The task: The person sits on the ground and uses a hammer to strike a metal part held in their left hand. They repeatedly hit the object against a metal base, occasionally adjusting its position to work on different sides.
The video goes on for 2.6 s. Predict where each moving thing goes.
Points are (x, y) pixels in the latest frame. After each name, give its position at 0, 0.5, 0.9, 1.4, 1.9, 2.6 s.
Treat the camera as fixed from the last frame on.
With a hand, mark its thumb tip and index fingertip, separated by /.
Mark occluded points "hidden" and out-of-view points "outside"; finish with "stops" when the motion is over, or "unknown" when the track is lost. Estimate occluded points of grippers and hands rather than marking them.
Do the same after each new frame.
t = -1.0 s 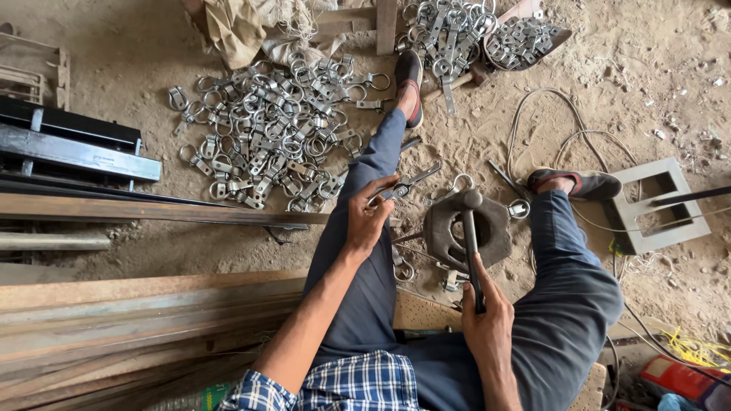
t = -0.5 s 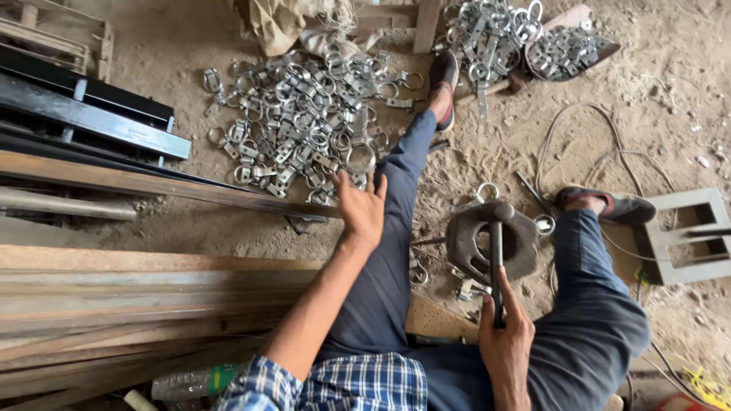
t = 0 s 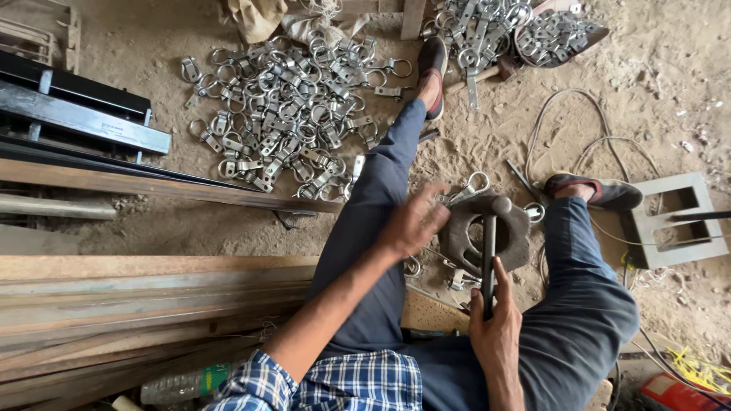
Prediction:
dark-handled hammer: (490, 245) (502, 249) (589, 277) (564, 274) (544, 267) (570, 278)
hexagonal iron weight block: (484, 235) (485, 236) (489, 235) (490, 235) (506, 239) (511, 234)
left hand: (442, 210)/(446, 188) (456, 277)/(452, 193) (455, 269)/(458, 197) (459, 274)/(455, 197) (472, 277)/(472, 197) (471, 271)/(476, 193)
right hand: (476, 290)/(500, 257) (489, 293)/(511, 265) (546, 310)/(582, 296) (526, 311)/(561, 296) (510, 306)/(547, 288) (532, 327)/(565, 308)

